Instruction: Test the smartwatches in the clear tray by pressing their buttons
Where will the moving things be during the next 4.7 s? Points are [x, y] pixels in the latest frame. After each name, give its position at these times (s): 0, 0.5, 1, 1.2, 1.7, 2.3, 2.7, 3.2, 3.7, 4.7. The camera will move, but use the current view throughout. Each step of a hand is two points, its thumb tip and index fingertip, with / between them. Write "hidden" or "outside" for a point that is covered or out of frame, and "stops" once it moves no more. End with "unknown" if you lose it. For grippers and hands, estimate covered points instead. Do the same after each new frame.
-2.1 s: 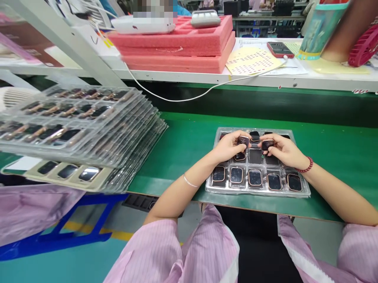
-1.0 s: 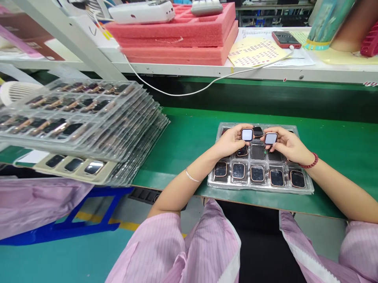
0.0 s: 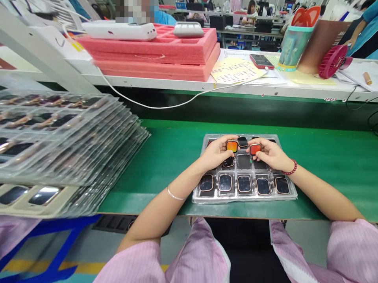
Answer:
left hand: [235, 155]/[238, 140] [236, 155]/[238, 143] [239, 152]/[237, 149] [240, 149]/[237, 151] [240, 148]/[238, 148] [238, 155]/[237, 148] [240, 155]/[238, 148] [238, 148]/[240, 145] [235, 156]/[240, 143] [236, 153]/[239, 144]
right hand: [254, 157]/[248, 146] [254, 157]/[248, 147] [253, 156]/[248, 150] [253, 154]/[248, 152] [253, 157]/[250, 154] [254, 158]/[249, 150] [254, 159]/[248, 150] [252, 159]/[249, 153] [254, 157]/[246, 147] [254, 153]/[247, 149]

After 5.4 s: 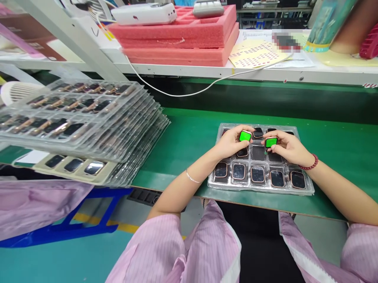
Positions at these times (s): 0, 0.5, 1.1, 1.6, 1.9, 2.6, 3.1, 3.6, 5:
rose-gold square smartwatch: [245, 137] [246, 137] [245, 136] [244, 130] [243, 128] [249, 138] [249, 139] [249, 139] [249, 143]
rose-gold square smartwatch: [271, 142] [269, 142] [270, 140] [274, 136] [280, 130] [273, 142] stops
left hand: [252, 145]/[254, 133] [250, 145]/[253, 130] [248, 145]/[253, 131] [250, 139]/[249, 126] [240, 117]/[250, 132] [251, 146]/[255, 133] [253, 147]/[256, 135] stops
right hand: [269, 149]/[262, 139] [269, 149]/[263, 137] [270, 150]/[263, 136] [273, 144]/[268, 128] [290, 122]/[269, 136] [268, 151]/[267, 141] [268, 151]/[267, 140] [268, 151]/[266, 140] [268, 151]/[264, 141]

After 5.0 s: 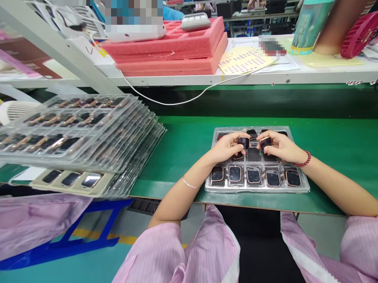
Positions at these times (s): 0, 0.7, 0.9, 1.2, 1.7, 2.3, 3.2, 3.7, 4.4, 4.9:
rose-gold square smartwatch: [243, 143] [243, 145] [244, 143] [244, 143] [244, 141] [243, 143] [238, 137] hidden [253, 141] [244, 134]
rose-gold square smartwatch: [265, 143] [265, 145] [267, 145] [268, 143] [266, 143] [266, 144] [269, 146] [267, 143] hidden [271, 134]
left hand: [246, 148]/[250, 138] [247, 149]/[250, 140] [246, 150]/[250, 140] [244, 149]/[251, 138] [243, 150]/[250, 138] [244, 149]/[250, 138] [241, 154]/[247, 133] unknown
right hand: [262, 150]/[258, 140] [262, 151]/[257, 142] [261, 147]/[258, 143] [262, 151]/[258, 141] [263, 151]/[258, 141] [263, 151]/[258, 143] [262, 150]/[258, 145] [267, 138]/[259, 137] unknown

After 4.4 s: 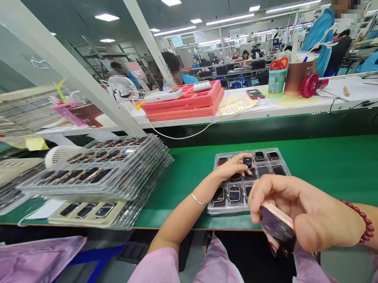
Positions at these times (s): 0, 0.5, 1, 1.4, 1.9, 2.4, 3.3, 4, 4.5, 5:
rose-gold square smartwatch: [247, 162] [240, 157] [241, 156] [243, 159] [243, 160] [242, 159] [241, 157] [244, 154] [246, 159] [246, 160]
rose-gold square smartwatch: [278, 226] [256, 153] [259, 155] [259, 160] [259, 160] [258, 157] [259, 157] [257, 153] [255, 161] [255, 162]
left hand: [251, 169]/[253, 157] [245, 161]/[246, 154] [243, 162]/[246, 153] [245, 163]/[248, 156] [243, 164]/[248, 156] [244, 166]/[247, 155] [243, 166]/[246, 154] [244, 160]/[245, 147] [249, 166]/[249, 152] [249, 167]/[250, 155]

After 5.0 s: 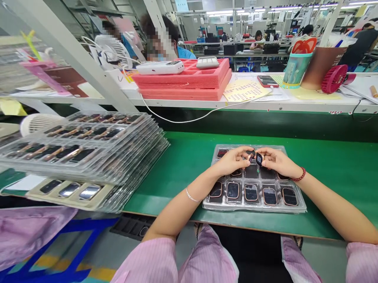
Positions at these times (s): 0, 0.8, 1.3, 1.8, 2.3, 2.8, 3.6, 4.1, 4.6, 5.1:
right hand: [260, 163]/[254, 153] [263, 162]/[255, 153] [264, 160]/[257, 146] [263, 157]/[259, 146] [260, 163]/[256, 152] [259, 162]/[255, 153] [258, 162]/[254, 153] [258, 162]/[253, 152] [259, 161]/[255, 152] [263, 159]/[257, 145]

